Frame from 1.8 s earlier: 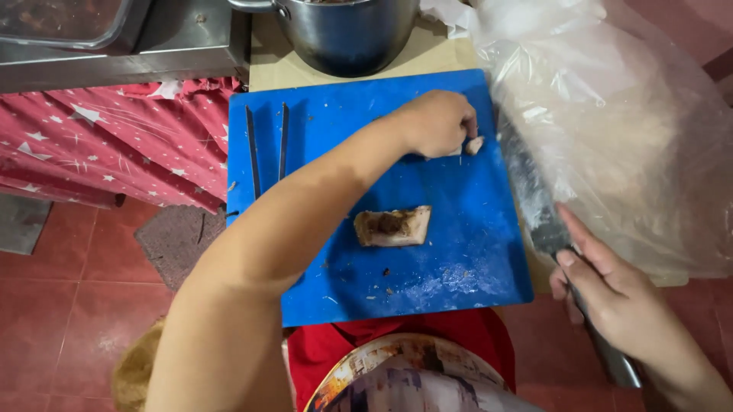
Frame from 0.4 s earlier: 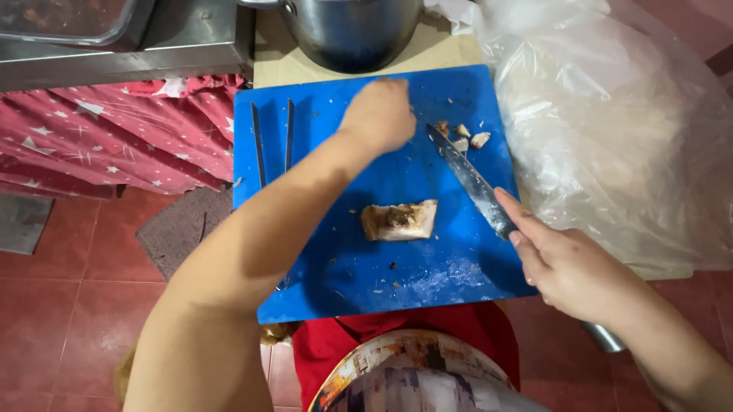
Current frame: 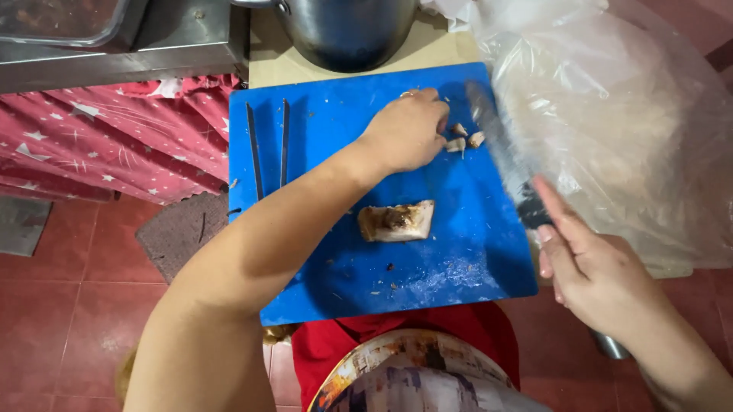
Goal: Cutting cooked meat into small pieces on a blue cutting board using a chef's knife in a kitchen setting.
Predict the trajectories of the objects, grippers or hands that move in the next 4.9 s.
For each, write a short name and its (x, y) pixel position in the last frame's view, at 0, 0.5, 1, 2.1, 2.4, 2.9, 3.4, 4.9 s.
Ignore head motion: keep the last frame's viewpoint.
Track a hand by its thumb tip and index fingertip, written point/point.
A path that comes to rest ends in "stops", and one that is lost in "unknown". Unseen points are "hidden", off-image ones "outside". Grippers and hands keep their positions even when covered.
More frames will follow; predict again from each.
steel chef's knife: (528, 204) (507, 216) (533, 224) (507, 224) (499, 219) (489, 88) (517, 234) (507, 296)
bunch of small diced meat pieces: (460, 138) (464, 137) (455, 141) (463, 137) (450, 129) outside hidden hidden
browned chunk of cooked meat: (396, 221) (396, 221) (396, 221) (396, 221) (396, 221) (396, 221) (396, 221) (426, 238)
left hand: (438, 136)/(436, 133) (451, 149)/(439, 139) (424, 118)/(437, 132) (467, 161)/(459, 116) (456, 141)/(453, 120) outside unknown
right hand: (546, 239)/(535, 176) (516, 230)/(504, 174) (555, 254)/(533, 192) (516, 234)/(510, 187) (510, 222)/(501, 180) (506, 96)/(500, 34) (543, 289)/(543, 212) (527, 334)/(515, 290)

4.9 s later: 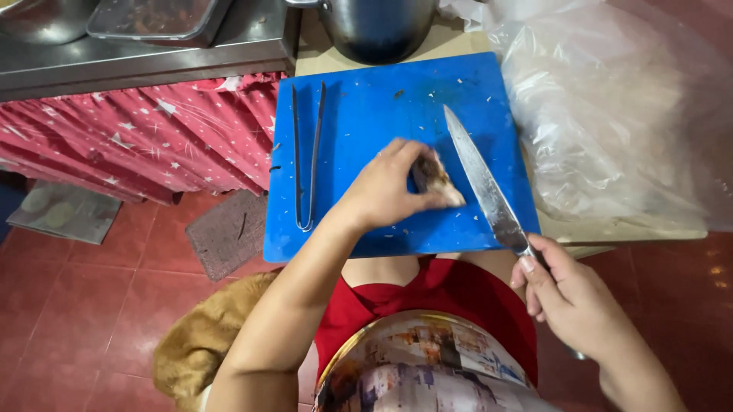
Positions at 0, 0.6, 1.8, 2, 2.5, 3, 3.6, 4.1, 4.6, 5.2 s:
steel chef's knife: (511, 233) (500, 235) (458, 199) (472, 221) (474, 215) (487, 214) (476, 209) (475, 206) (476, 208) (485, 207)
browned chunk of cooked meat: (436, 181) (446, 192) (445, 193) (444, 193) (441, 187) (440, 198) stops
left hand: (445, 201)/(434, 154) (456, 215)/(439, 164) (451, 219)/(436, 174) (452, 216)/(435, 170) (453, 212)/(428, 149) (472, 124)/(466, 146) (466, 137)/(466, 159) (464, 138)/(460, 161) (467, 138)/(458, 161) (473, 134)/(463, 155)
right hand: (527, 264)/(519, 231) (522, 277)/(506, 212) (475, 226)/(463, 179) (491, 245)/(475, 195) (498, 253)/(477, 197) (499, 236)/(523, 244) (507, 229)/(504, 229) (509, 226)/(501, 231) (500, 223)/(500, 228) (491, 213)/(510, 224)

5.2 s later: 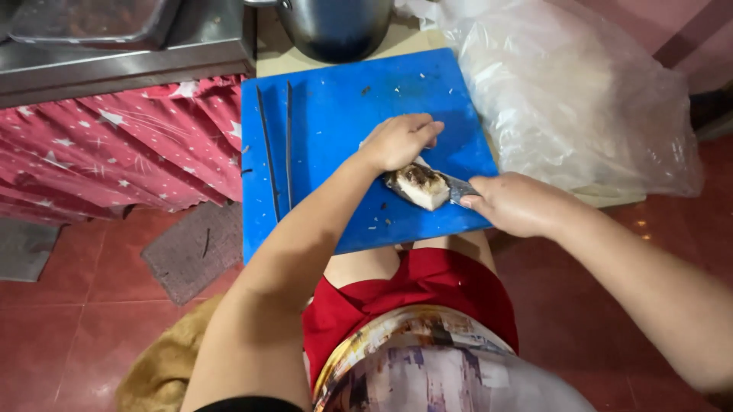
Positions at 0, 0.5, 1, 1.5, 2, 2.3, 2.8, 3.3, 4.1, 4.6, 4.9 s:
steel chef's knife: (459, 191) (461, 186) (459, 173) (473, 187) (469, 120) (454, 125) stops
browned chunk of cooked meat: (418, 185) (422, 181) (427, 173) (394, 157) (379, 154) (382, 158) (375, 155) (375, 155) (365, 165) (375, 156) (370, 151)
left hand: (442, 123)/(434, 145) (441, 197)/(422, 158) (433, 193)/(424, 162) (406, 172)/(400, 154) (391, 166)/(381, 140) (375, 168)/(381, 145) (378, 176)/(369, 136) (379, 167)/(371, 130) (353, 181)/(359, 154) (354, 161)/(371, 132) (350, 144)/(366, 117)
right hand: (465, 197)/(483, 205) (463, 192)/(474, 205) (466, 182)/(479, 192) (479, 200)/(497, 210) (471, 136)/(484, 133) (452, 142)/(458, 125) (471, 281)/(467, 272) (467, 282)/(467, 282) (409, 119)/(412, 112) (422, 96)/(416, 104) (445, 158)/(456, 124)

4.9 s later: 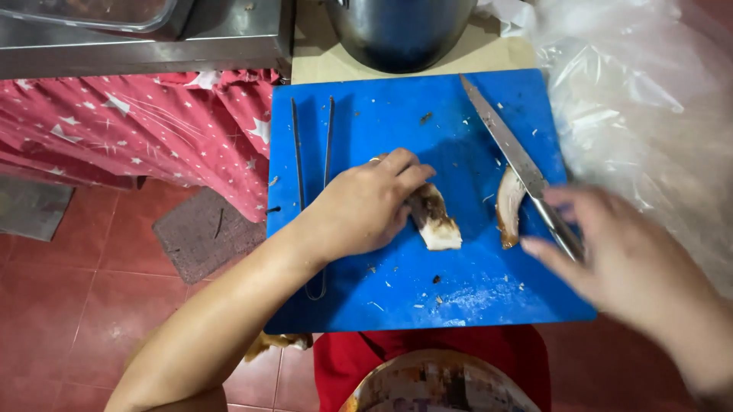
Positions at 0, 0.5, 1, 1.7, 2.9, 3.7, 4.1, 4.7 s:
steel chef's knife: (531, 181) (549, 179) (518, 268) (473, 231) (480, 243) (505, 266) (500, 255) (493, 253)
browned chunk of cooked meat: (433, 217) (434, 218) (441, 221) (441, 219) (441, 222) (460, 246) stops
left hand: (408, 205)/(433, 173) (437, 234)/(426, 194) (442, 240)/(430, 194) (444, 240)/(431, 199) (448, 239)/(435, 198) (469, 211)/(444, 183) (486, 184)/(460, 199) (489, 191)/(463, 208)
right hand: (530, 244)/(547, 193) (568, 240)/(570, 189) (554, 325)/(532, 253) (500, 284)/(479, 214) (511, 299)/(489, 230) (562, 326)/(524, 266) (519, 281)/(539, 287) (508, 281)/(519, 275)

